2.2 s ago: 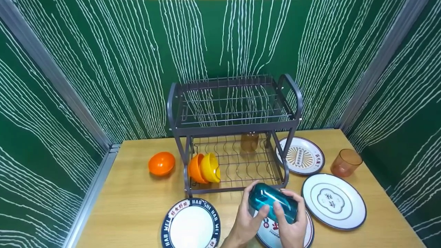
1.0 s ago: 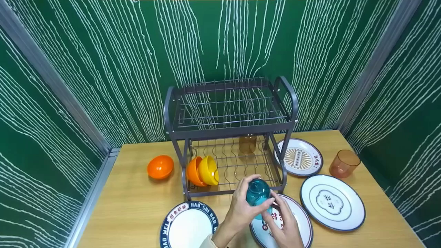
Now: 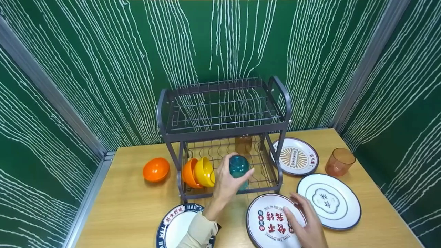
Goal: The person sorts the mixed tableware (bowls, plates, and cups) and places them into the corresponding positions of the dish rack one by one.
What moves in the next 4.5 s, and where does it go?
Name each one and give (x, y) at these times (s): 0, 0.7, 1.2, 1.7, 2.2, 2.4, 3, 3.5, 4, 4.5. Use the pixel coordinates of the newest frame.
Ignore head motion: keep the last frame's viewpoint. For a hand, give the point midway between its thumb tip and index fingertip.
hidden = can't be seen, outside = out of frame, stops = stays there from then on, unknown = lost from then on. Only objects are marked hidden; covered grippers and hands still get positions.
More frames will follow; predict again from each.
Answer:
teal translucent cup: (239, 169) (230, 155) (228, 148) (228, 144) (228, 143) (228, 143) (227, 142) (228, 142) (228, 142) (225, 145)
left hand: (253, 160) (243, 144) (239, 134) stops
right hand: (296, 199) (325, 192) (336, 193) (354, 184) (357, 171) (356, 167) (356, 161) (356, 158) (351, 156) (351, 153)

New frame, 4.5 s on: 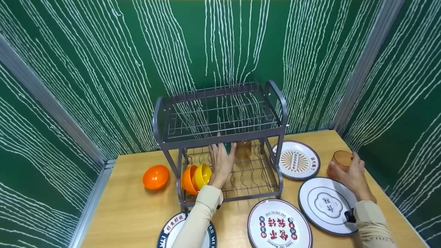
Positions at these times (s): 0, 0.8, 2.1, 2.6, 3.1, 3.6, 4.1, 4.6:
pinkish-brown translucent cup: (340, 165) (339, 163) (337, 185) (315, 197) (291, 206) (279, 210) (275, 209) (266, 203)
left hand: (236, 137) (238, 144) (245, 172) (264, 189) (283, 208) (288, 210) (278, 205) (268, 192)
right hand: (352, 156) (354, 155) (350, 173) (328, 188) (301, 197) (292, 200) (297, 198) (287, 203)

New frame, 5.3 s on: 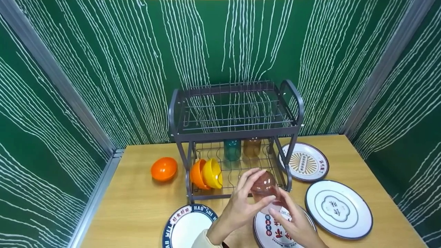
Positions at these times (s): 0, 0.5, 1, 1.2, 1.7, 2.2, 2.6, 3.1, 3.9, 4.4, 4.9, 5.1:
pinkish-brown translucent cup: (265, 188) (261, 185) (246, 173) (241, 168) (227, 154) (218, 145) (216, 141) (214, 137) (213, 144) stops
left hand: (278, 183) (274, 179) (261, 166) (253, 160) (239, 148) (228, 136) (228, 132) (225, 128) (222, 134) (224, 137) stops
right hand: (281, 196) (277, 192) (294, 167) (299, 161) (295, 152) stops

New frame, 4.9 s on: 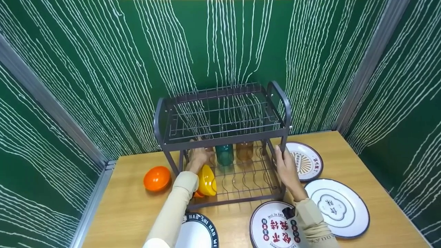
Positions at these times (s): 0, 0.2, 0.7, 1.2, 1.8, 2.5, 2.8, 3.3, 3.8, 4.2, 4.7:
left hand: (215, 142) (215, 142) (216, 140) (219, 144) (216, 161) (194, 171) (181, 173) (164, 174) (154, 175) (151, 177) (147, 180)

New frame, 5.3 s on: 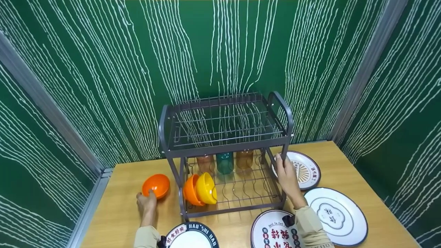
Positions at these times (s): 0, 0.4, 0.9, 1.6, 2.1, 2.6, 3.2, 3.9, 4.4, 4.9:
orange plastic bowl: (156, 187) (155, 186) (156, 188) (152, 195) (153, 201) (155, 211) (166, 219) (197, 221) (216, 223) (230, 221)
left hand: (152, 190) (154, 192) (154, 194) (149, 196) (147, 199) (147, 208) (161, 212) (192, 209) (217, 209) (238, 215)
right hand: (286, 159) (286, 159) (286, 159) (286, 160) (286, 160) (286, 160) (284, 163) (278, 177) (261, 186) (253, 197)

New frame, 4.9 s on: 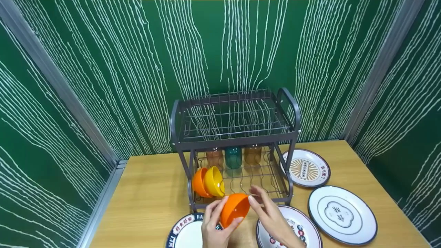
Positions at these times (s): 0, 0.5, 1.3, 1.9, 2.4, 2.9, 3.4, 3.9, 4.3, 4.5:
orange plastic bowl: (234, 210) (241, 208) (239, 200) (237, 194) (238, 190) (239, 184) (234, 180) (230, 180) (226, 181) (226, 180)
left hand: (243, 207) (251, 206) (247, 200) (230, 187) (199, 165) (198, 158) stops
right hand: (259, 191) (251, 199) (246, 193) (244, 188) (246, 184) (246, 179) (243, 176) (237, 176) (234, 177) (233, 177)

